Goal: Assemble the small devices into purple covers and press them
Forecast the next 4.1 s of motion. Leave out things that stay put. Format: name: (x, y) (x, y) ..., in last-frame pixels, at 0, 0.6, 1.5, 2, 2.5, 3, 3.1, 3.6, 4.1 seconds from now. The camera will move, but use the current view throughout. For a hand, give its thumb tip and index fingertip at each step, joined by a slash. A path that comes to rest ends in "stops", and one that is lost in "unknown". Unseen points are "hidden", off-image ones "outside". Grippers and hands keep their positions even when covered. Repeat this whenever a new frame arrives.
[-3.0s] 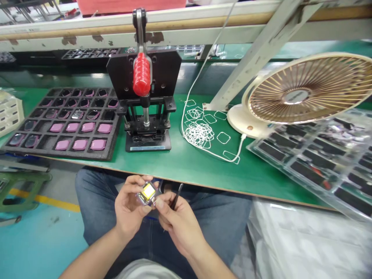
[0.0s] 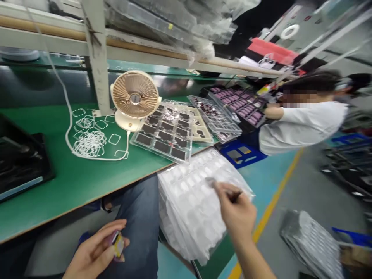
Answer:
black tweezers: (235, 196) (102, 227) outside (71, 270) (63, 255) hidden hidden outside (17, 173)
small device with yellow battery: hidden (57, 276) (41, 263) (40, 259) (34, 258) outside (3, 196) outside outside
purple cover: (210, 182) (80, 248) (44, 258) (41, 256) (34, 255) outside (2, 196) outside outside
right hand: (213, 182)/(214, 185) (87, 243)/(95, 241) (62, 264)/(47, 267) (56, 258)/(53, 245) (40, 263)/(57, 265) unknown

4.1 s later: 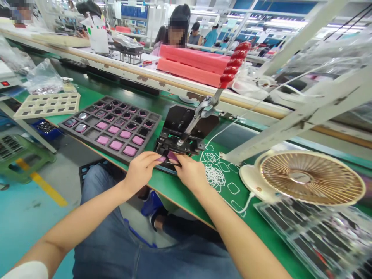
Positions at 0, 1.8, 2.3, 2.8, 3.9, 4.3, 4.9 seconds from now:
black tweezers: (176, 164) (248, 29) hidden hidden (186, 235) stops
red-handled press lever: (234, 65) (226, 78) (199, 124) (204, 127) stops
small device with yellow battery: (161, 160) (171, 156) hidden hidden hidden hidden hidden
purple cover: (161, 159) (171, 155) hidden hidden hidden hidden hidden
assembled purple device: (173, 157) (92, 133) stops
small device with yellow battery: (70, 122) (70, 122) (71, 122) (78, 122) (158, 201) stops
left hand: (160, 161)/(164, 158) (161, 170)/(168, 163) (83, 127)/(83, 123) (81, 125)/(82, 121) (166, 202)/(166, 197) (165, 202)/(165, 197) (160, 203)/(162, 195)
right hand: (175, 160)/(173, 153) (230, 28)/(219, 62) (198, 131)/(192, 115) unknown

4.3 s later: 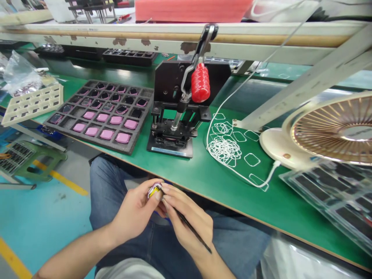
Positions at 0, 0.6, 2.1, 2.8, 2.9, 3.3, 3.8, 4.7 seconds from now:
black tweezers: (191, 227) (190, 226) outside outside outside outside outside (203, 245)
small device with yellow battery: (155, 191) (155, 190) (182, 209) (213, 238) (212, 240) (205, 234) (206, 233) (194, 200)
left hand: (164, 191)/(166, 183) (161, 191)/(164, 181) (169, 200)/(168, 188) (191, 217)/(188, 211) (191, 218)/(189, 211) (189, 216)/(185, 210) (189, 216)/(186, 205) (185, 201)/(179, 188)
right hand: (169, 204)/(163, 199) (167, 204)/(163, 200) outside/(367, 190) outside outside outside outside (192, 216)/(189, 215)

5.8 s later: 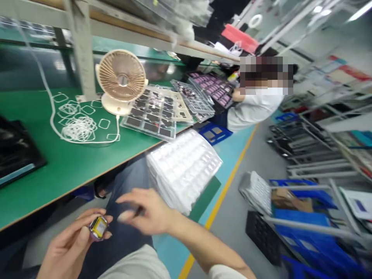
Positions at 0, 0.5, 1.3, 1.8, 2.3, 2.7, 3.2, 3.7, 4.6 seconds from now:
black tweezers: (139, 211) (213, 169) (123, 193) (115, 211) (104, 235) (95, 243) (87, 236) (69, 230) outside
small device with yellow battery: (99, 227) (97, 225) (95, 222) (74, 227) (72, 227) (71, 223) (71, 229) (42, 240) outside
purple cover: hidden hidden (98, 202) (90, 205) (77, 223) (74, 220) (72, 227) (43, 238) outside
right hand: (123, 209)/(123, 197) (209, 171)/(212, 171) (104, 201)/(106, 204) (94, 215)/(93, 207) (88, 226)/(80, 224) (94, 221)/(76, 223) (78, 231)/(88, 234) (49, 246)/(60, 247) unknown

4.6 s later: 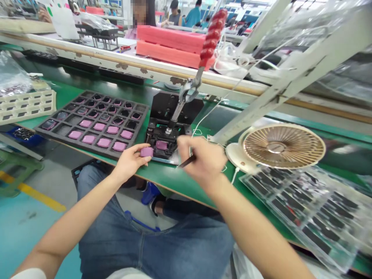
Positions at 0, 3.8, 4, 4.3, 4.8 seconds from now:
black tweezers: (187, 161) hidden (193, 191) (176, 220) (183, 221)
small device with yellow battery: (49, 125) (43, 115) (88, 145) (146, 192) (154, 194)
left hand: (153, 157)/(150, 145) (48, 109)/(52, 111) (89, 142)/(93, 140) (152, 191)/(151, 183) (161, 194)/(158, 185)

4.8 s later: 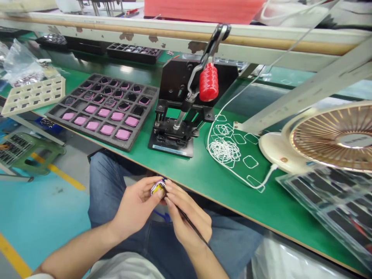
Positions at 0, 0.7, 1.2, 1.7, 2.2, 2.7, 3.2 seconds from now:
black tweezers: (192, 226) (199, 216) (275, 171) (368, 218) outside outside (245, 232)
small device with yellow battery: (159, 189) (162, 190) (165, 192) (165, 199) (174, 211) (177, 214) (193, 195)
left hand: (167, 191)/(165, 180) (160, 183)/(166, 182) (161, 187)/(168, 180) (164, 191)/(166, 187) (173, 203)/(176, 197) (176, 206)/(178, 196) (193, 201)/(190, 180)
right hand: (169, 201)/(166, 196) (176, 197)/(177, 194) (251, 156)/(248, 156) (371, 200)/(317, 187) outside outside (211, 219)/(200, 216)

